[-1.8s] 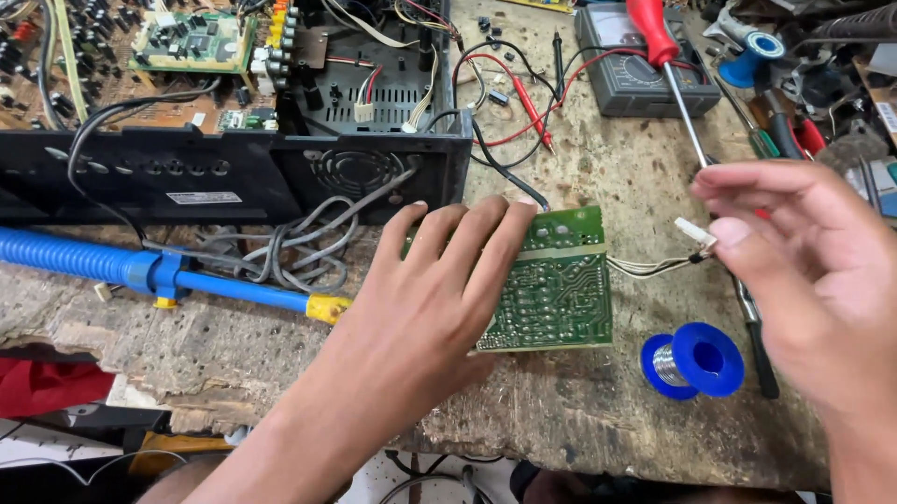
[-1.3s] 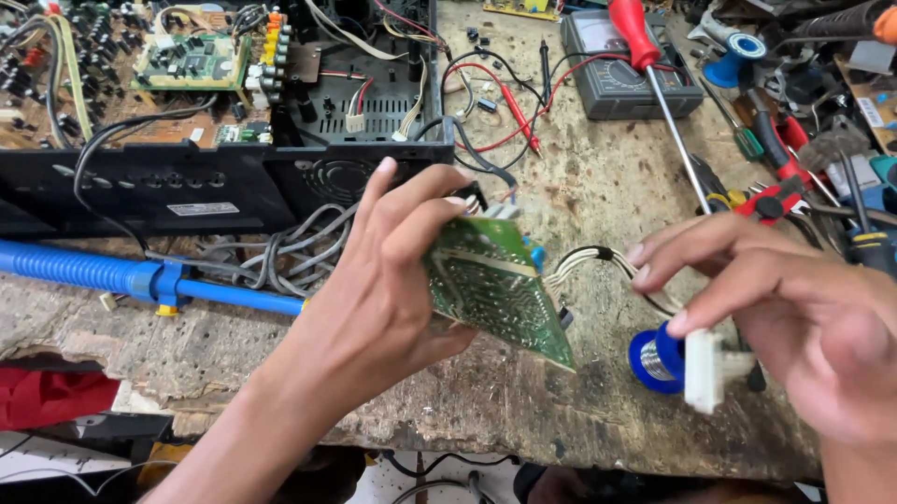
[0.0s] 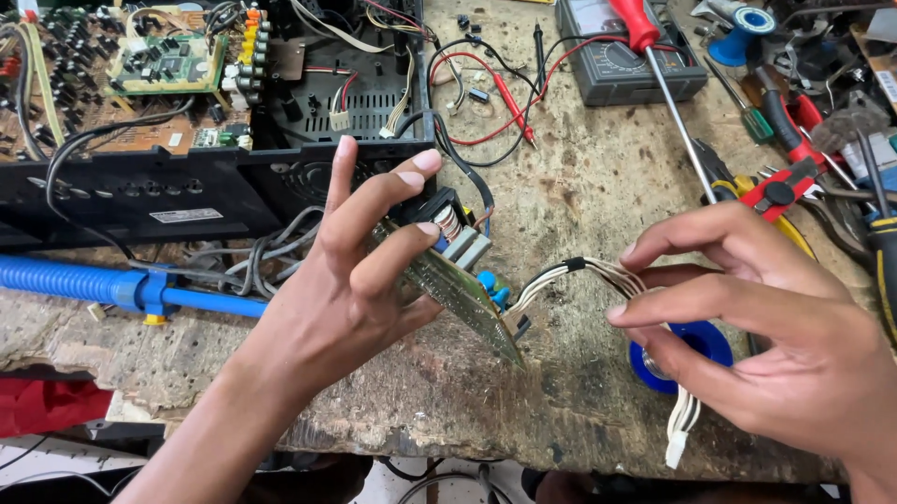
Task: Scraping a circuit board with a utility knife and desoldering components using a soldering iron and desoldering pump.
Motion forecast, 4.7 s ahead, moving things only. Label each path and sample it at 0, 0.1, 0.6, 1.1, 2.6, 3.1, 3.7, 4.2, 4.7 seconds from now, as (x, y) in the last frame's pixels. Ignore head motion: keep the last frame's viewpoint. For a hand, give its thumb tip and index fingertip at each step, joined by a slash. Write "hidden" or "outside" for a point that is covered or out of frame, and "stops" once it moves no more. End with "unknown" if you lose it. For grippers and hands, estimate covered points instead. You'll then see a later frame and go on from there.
green circuit board with white cable: (451, 287) (452, 287) (490, 292) (493, 289) (490, 258) (471, 252) (463, 260) stops
blue spool of solder wire: (678, 356) (678, 356) (678, 356) (678, 356) (678, 356) (678, 356) (691, 357) (544, 338) (440, 345)
left hand: (435, 275)/(419, 236) (426, 266)/(419, 236) (482, 336)/(457, 197) (483, 400)/(484, 190) (454, 332)/(506, 209) (458, 333)/(469, 221) (438, 340)/(430, 246) (559, 372)/(549, 293) (501, 338)/(435, 281)
right hand: (630, 325)/(613, 317) (631, 327)/(615, 320) (571, 369)/(566, 315) (570, 341)/(552, 308) (574, 334)/(576, 187) (625, 288)/(622, 199) (676, 387)/(663, 324) (566, 467)/(604, 232) (750, 216)/(753, 185)

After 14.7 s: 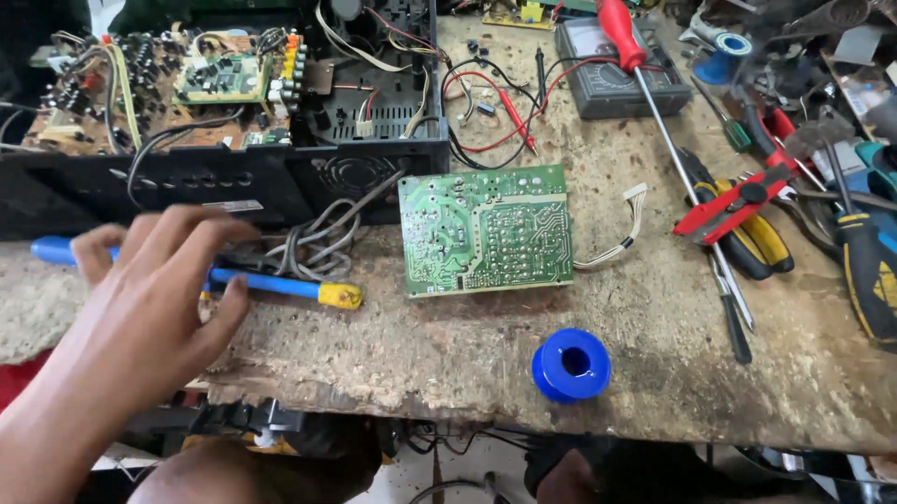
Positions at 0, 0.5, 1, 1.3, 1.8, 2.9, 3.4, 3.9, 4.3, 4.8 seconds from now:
blue spool of solder wire: (570, 365) (570, 365) (570, 365) (570, 365) (570, 365) (676, 336) (692, 337) stops
blue desoldering pump: (214, 276) (181, 279) (226, 365) (453, 472) outside (355, 60) (440, 94) (440, 94) (432, 96) (425, 99)
soldering iron with orange handle: hidden hidden hidden (746, 313) (774, 404) (767, 276) (680, 410) (657, 419) (652, 411) (650, 411)
left hand: (242, 283)/(254, 232) (199, 321)/(187, 255) (232, 409)/(226, 326) (431, 457)/(417, 461) (579, 468)/outside (279, 48)/(422, 97) (401, 96)/(480, 124) (386, 77)/(468, 106) (376, 88)/(466, 104) (371, 97)/(460, 106)

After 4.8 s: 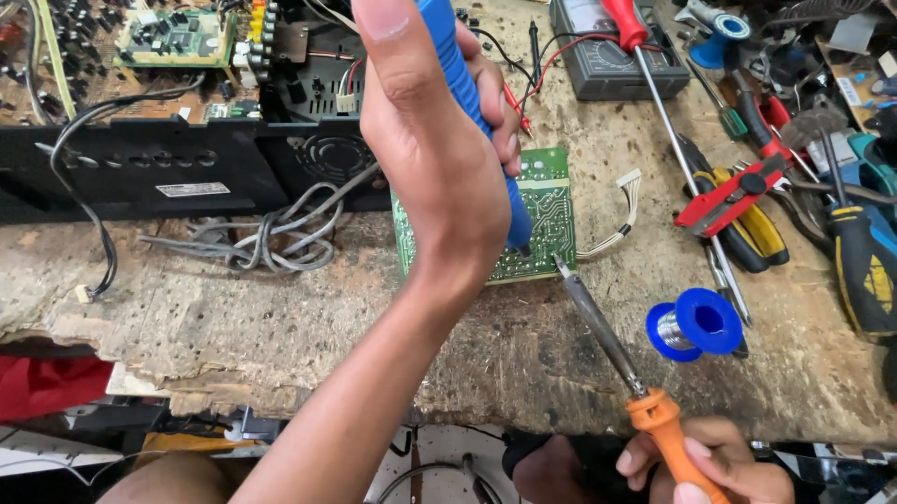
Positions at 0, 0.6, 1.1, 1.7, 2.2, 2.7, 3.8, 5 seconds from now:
blue desoldering pump: (446, 45) (461, 50) (459, 70) (457, 73) outside (574, 493) (575, 138) (465, 29)
soldering iron with orange handle: (648, 402) (643, 403) (644, 402) (644, 401) (750, 391) (896, 347) outside (634, 406)
left hand: (379, 36)/(476, 64) (403, 62)/(505, 78) (409, 86)/(503, 94) (407, 96)/(499, 110) unknown
right hand: (692, 445)/(627, 463) (692, 457)/(651, 445) (687, 477)/(675, 447) (685, 477)/(685, 447) outside/(808, 459) outside outside (684, 455)/(630, 461)

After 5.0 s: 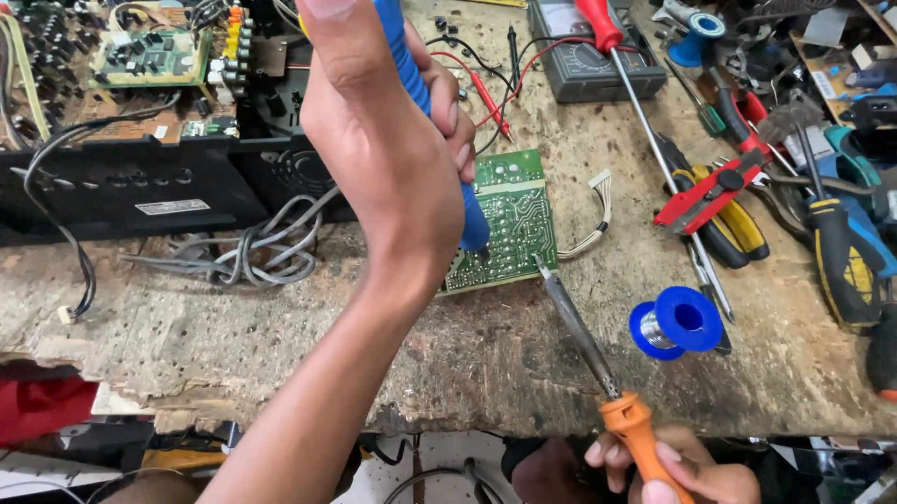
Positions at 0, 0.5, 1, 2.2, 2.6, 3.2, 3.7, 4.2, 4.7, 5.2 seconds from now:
blue desoldering pump: (399, 49) (409, 53) (407, 55) (413, 73) (404, 80) (389, 119) (359, 170) (346, 158) (473, 385) outside
soldering iron with orange handle: (619, 405) (610, 407) (599, 406) (570, 413) (573, 414) (575, 414) (575, 411) (583, 407) (694, 422) (812, 440)
left hand: (324, 22)/(419, 77) (339, 24)/(431, 74) (333, 23)/(428, 80) (378, 103)/(446, 114) (365, 106)/(435, 119) (344, 153)/(439, 148) (304, 227)/(426, 197) (278, 207)/(412, 174) (444, 358)/(423, 358) (547, 491)/outside
right hand: (668, 452)/(617, 460) (652, 459)/(606, 459) (621, 463)/(593, 456) (590, 468)/(568, 462) (596, 470)/(568, 472) (606, 488)/(605, 471) (608, 489)/(608, 466) (631, 474)/(611, 458) (870, 451)/(821, 440) (815, 473)/(806, 502)

